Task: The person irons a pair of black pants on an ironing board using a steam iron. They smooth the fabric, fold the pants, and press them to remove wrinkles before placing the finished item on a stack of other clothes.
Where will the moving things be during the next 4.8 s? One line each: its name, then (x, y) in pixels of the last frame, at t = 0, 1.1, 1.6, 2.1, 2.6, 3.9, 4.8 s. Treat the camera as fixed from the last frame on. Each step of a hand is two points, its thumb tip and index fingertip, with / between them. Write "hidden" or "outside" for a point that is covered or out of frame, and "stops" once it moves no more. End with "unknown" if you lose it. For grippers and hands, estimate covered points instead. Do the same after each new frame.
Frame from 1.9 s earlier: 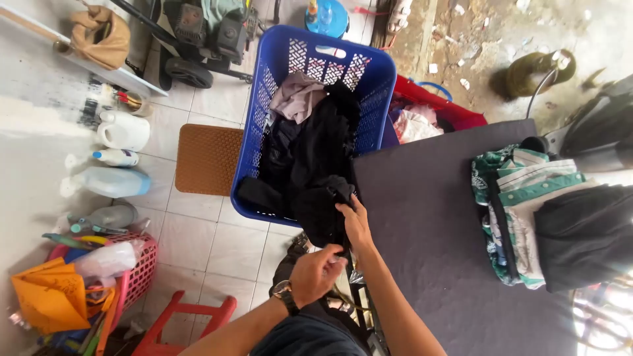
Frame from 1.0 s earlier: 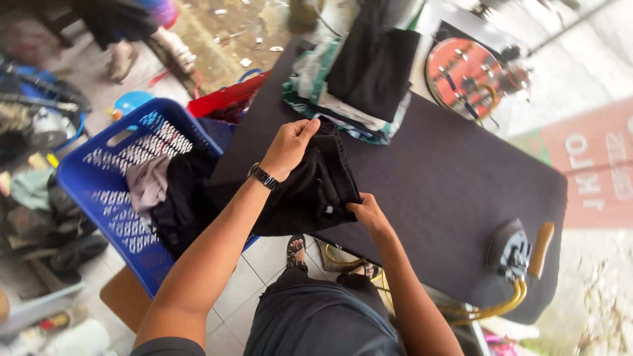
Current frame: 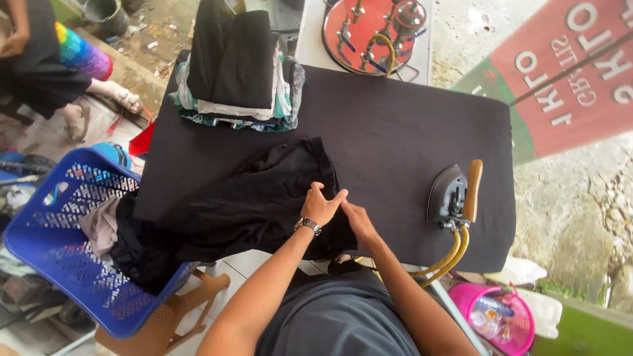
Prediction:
black pants: (259, 203) (298, 199) (292, 204) (342, 204) (320, 187) (310, 192) (316, 121)
left hand: (347, 192)/(322, 188) (414, 140)/(410, 136) (375, 188)/(407, 171) (357, 134)/(358, 136) (303, 164)/(296, 149) (369, 160)/(373, 150) (225, 14)/(226, 10)
right hand: (340, 200)/(332, 207) (406, 176)/(397, 171) (389, 201)/(391, 190) (414, 204)/(414, 204) (405, 191)/(413, 186) (402, 167)/(419, 157) (382, 180)/(380, 184)

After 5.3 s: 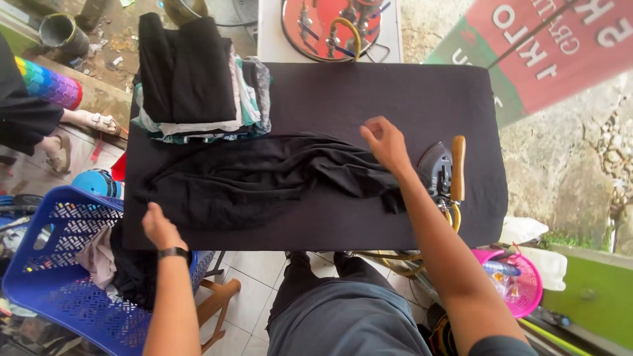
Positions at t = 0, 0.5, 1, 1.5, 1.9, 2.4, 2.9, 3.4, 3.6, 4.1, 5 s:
black pants: (267, 178) (263, 175) (265, 175) (268, 178) (269, 172) (272, 168) (267, 170) (269, 176) (270, 180) (284, 185) (276, 185)
left hand: (152, 199)/(154, 206) (222, 211)/(219, 212) (258, 198)/(256, 208) (212, 212)/(204, 219) (223, 218)/(219, 221) (199, 209)/(201, 210) (180, 203)/(171, 212) (199, 244)/(192, 227) (215, 233)/(202, 224) (206, 233)/(189, 224) (204, 171)/(199, 162)
right hand: (359, 127)/(367, 125) (384, 177)/(389, 174) (388, 164)/(387, 158) (397, 184)/(393, 176) (371, 166)/(374, 169) (376, 118)/(403, 110) (376, 106)/(378, 110) (408, 175)/(407, 176) (394, 178)/(410, 174) (403, 162)/(404, 159) (393, 146)/(395, 147)

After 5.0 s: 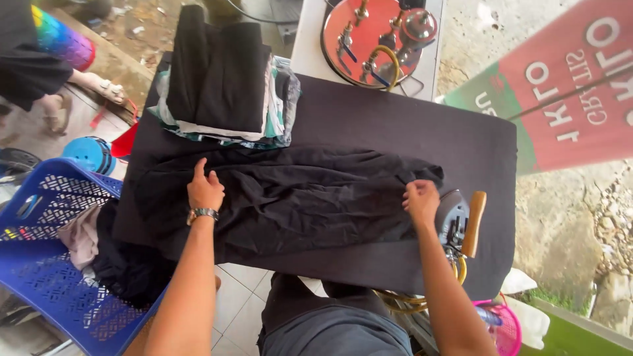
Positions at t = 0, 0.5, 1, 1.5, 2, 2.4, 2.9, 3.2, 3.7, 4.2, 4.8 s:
black pants: (282, 201) (279, 201) (281, 203) (277, 205) (275, 203) (266, 217) (281, 217) (285, 203) (269, 223) (268, 219) (285, 218)
left hand: (212, 173)/(208, 162) (196, 167)/(196, 163) (195, 173)/(191, 178) (208, 201)/(201, 186) (187, 182)/(185, 185) (151, 205)/(149, 203) (186, 200)/(179, 206) (159, 219)/(171, 220) (146, 210)/(148, 212) (175, 233)/(169, 229) (226, 207)/(234, 189)
right hand: (409, 185)/(411, 186) (442, 162)/(435, 149) (447, 142)/(450, 145) (432, 169)/(434, 167) (458, 154)/(454, 167) (448, 191)/(446, 199) (413, 187)/(414, 188) (433, 198)/(430, 201) (440, 186)/(438, 188) (409, 208)/(412, 216) (407, 216)/(416, 219)

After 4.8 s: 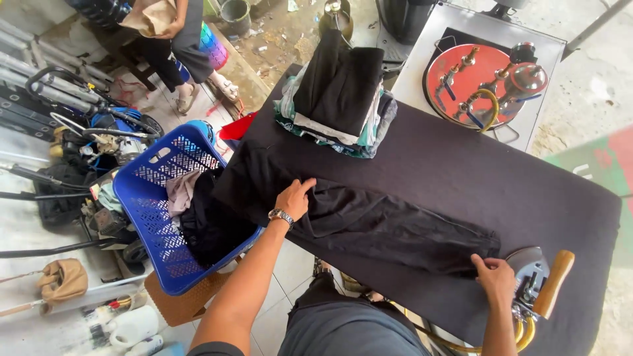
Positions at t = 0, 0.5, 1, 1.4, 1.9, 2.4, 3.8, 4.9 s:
black pants: (351, 220) (343, 214) (345, 211) (336, 213) (335, 211) (333, 212) (338, 210) (338, 212)
left hand: (305, 194)/(316, 181) (284, 178)/(284, 176) (305, 207)/(303, 190) (282, 189)/(271, 200) (250, 155)/(244, 156) (240, 195)/(238, 200) (325, 220)/(323, 205) (284, 210)/(287, 209)
right hand: (474, 255)/(483, 263) (482, 258)/(485, 262) (452, 254)/(461, 251) (448, 257)/(452, 259) (449, 257)/(455, 259) (432, 263)/(454, 253) (443, 272)/(453, 252) (523, 234)/(522, 235)

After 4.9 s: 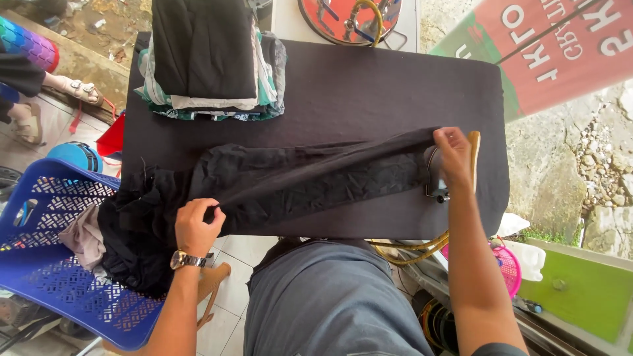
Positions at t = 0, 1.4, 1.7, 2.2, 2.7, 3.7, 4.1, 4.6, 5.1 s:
black pants: (272, 185) (276, 189) (282, 187) (276, 172) (270, 162) (264, 167) (270, 168) (276, 178) (266, 174)
left hand: (215, 208)/(217, 206) (236, 167)/(232, 160) (234, 165)/(232, 163) (217, 136)/(215, 138) (267, 197)/(271, 187) (241, 205)/(242, 193) (250, 202)/(252, 195) (273, 151)/(256, 130) (367, 156)/(355, 133)
right hand: (438, 131)/(438, 132) (400, 149)/(410, 150) (401, 147)/(418, 126) (410, 140)/(415, 138) (404, 179)/(405, 173) (414, 140)/(421, 146) (416, 141)/(429, 132) (388, 141)/(395, 123) (439, 149)/(453, 134)

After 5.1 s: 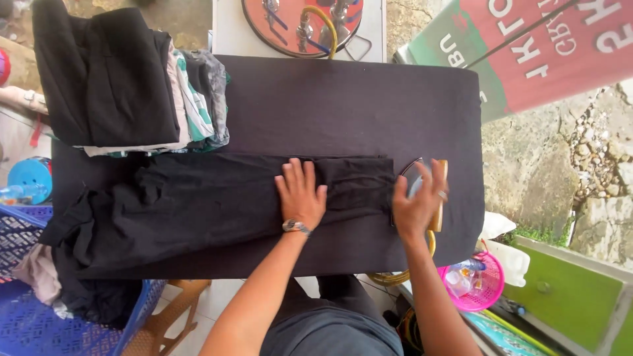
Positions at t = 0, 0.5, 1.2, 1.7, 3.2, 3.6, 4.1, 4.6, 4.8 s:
steam iron with wooden handle: (422, 190) (421, 190) (368, 201) (339, 182) (355, 194) (336, 191) (260, 192) (263, 213) (284, 192)
left hand: (325, 186)/(309, 162) (356, 173)/(356, 149) (215, 189)/(193, 167) (189, 184)/(165, 167) (208, 198)/(188, 176) (208, 196)/(187, 175) (209, 197)/(191, 175) (204, 198)/(186, 175) (203, 198)/(183, 175)
right hand: (402, 179)/(416, 164) (426, 183)/(438, 188) (370, 199)/(383, 200) (337, 169)/(352, 175) (358, 178)/(372, 185) (338, 178)/(349, 188) (251, 179)/(269, 183) (253, 202)/(268, 205) (280, 172)/(295, 177)

